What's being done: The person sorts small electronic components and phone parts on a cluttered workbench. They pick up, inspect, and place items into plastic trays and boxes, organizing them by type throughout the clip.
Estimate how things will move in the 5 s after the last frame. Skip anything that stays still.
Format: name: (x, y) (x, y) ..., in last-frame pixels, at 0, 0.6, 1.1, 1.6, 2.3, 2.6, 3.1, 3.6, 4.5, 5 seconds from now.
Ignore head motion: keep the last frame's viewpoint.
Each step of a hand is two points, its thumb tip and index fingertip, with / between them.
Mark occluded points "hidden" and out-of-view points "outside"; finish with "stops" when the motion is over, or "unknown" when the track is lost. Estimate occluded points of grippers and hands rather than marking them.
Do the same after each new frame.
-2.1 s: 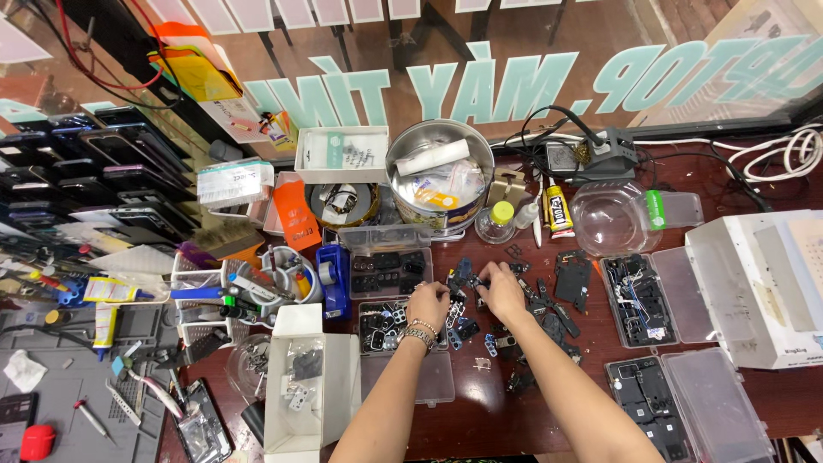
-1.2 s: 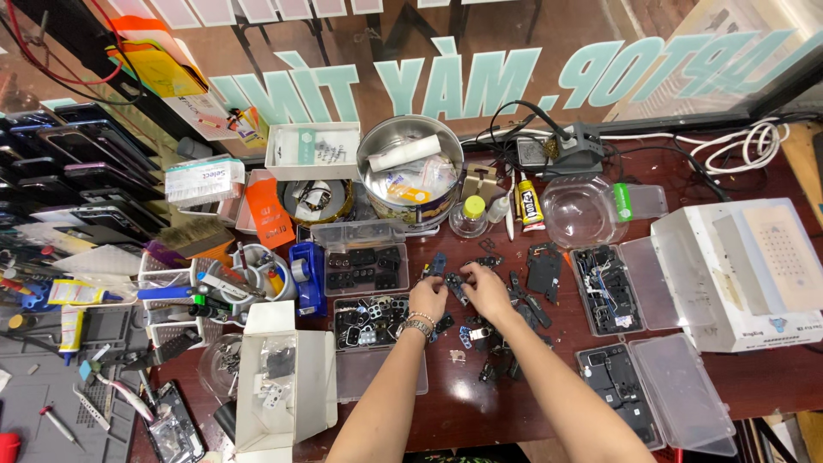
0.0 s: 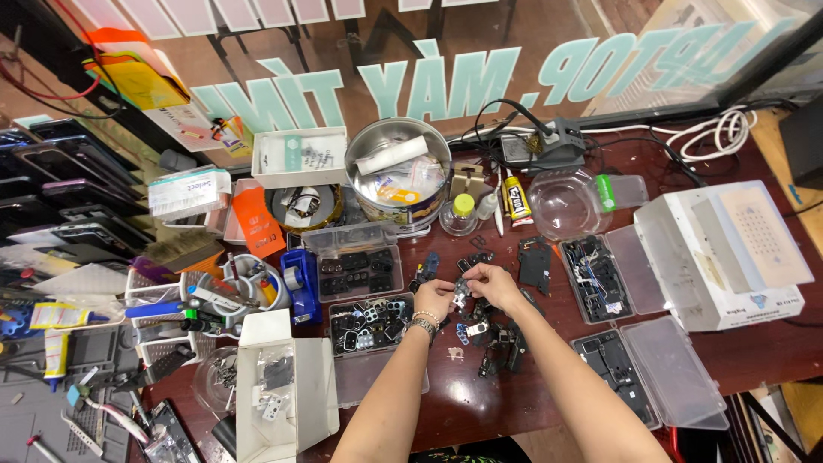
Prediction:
white camera lens cover with black holes: hidden hidden (455, 282) (393, 276) (351, 285) stops
left hand: (453, 294)/(454, 288) (437, 291)/(432, 287) (438, 281)/(437, 273) (371, 286)/(375, 282) (368, 285)/(371, 278) (406, 279)/(405, 275) (413, 285)/(411, 279) (427, 276)/(429, 274) (352, 312)/(356, 307) (399, 317)/(401, 314)
right hand: (469, 283)/(467, 278) (461, 294)/(476, 280) (461, 282)/(456, 278) (403, 276)/(400, 271) (386, 272)/(384, 265) (452, 264)/(452, 258) (435, 271)/(437, 251) (450, 268)/(448, 263) (395, 325)/(394, 320) (429, 330)/(428, 318)

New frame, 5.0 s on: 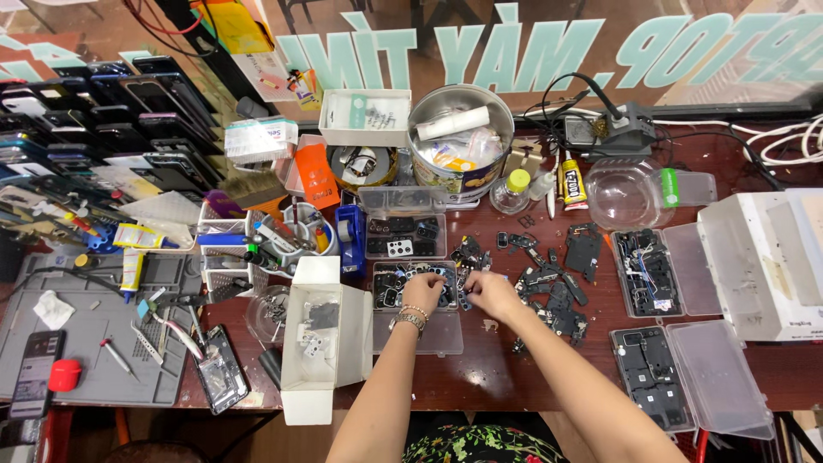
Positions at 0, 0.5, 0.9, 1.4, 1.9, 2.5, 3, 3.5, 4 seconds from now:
small blue camera bezel: hidden hidden (472, 278) (454, 266) hidden hidden hidden hidden hidden
black phone part with flex cable: hidden hidden hidden hidden hidden hidden (472, 243) (487, 242) (496, 251)
left hand: (442, 281)/(443, 279) (449, 284)/(451, 284) (464, 283)/(464, 278) (438, 275)/(441, 272) (385, 284)/(373, 271) (420, 273)/(405, 245) (457, 262)/(454, 254) (481, 247)/(482, 242) (485, 256)/(485, 247)
right hand: (470, 297)/(471, 285) (478, 302)/(481, 287) (477, 284)/(480, 280) (465, 266)/(460, 262) (394, 267)/(391, 260) (454, 236)/(453, 232) (472, 249)/(477, 236) (498, 242)/(493, 238) (511, 242)/(507, 239)

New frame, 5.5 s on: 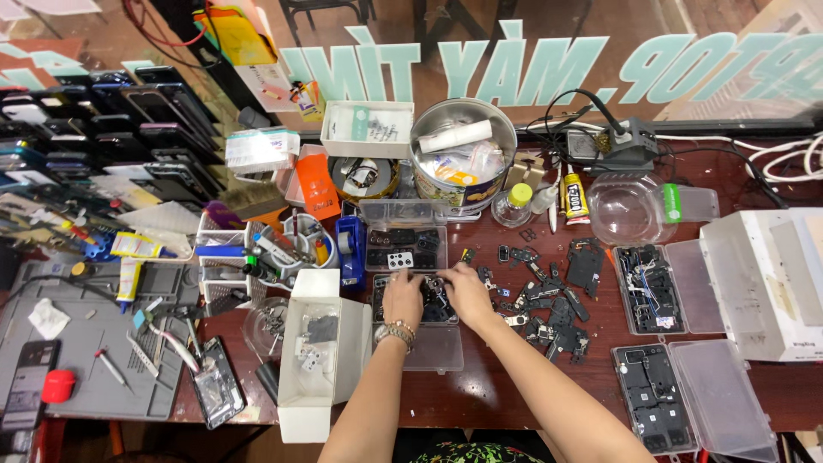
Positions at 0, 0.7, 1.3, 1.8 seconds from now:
left hand: (414, 289)/(422, 278) (438, 285)/(437, 266) (482, 271)/(479, 263) (496, 263)/(496, 258)
right hand: (448, 287)/(441, 276) (468, 281)/(466, 269) (512, 261)/(508, 239) (525, 246)/(530, 240)

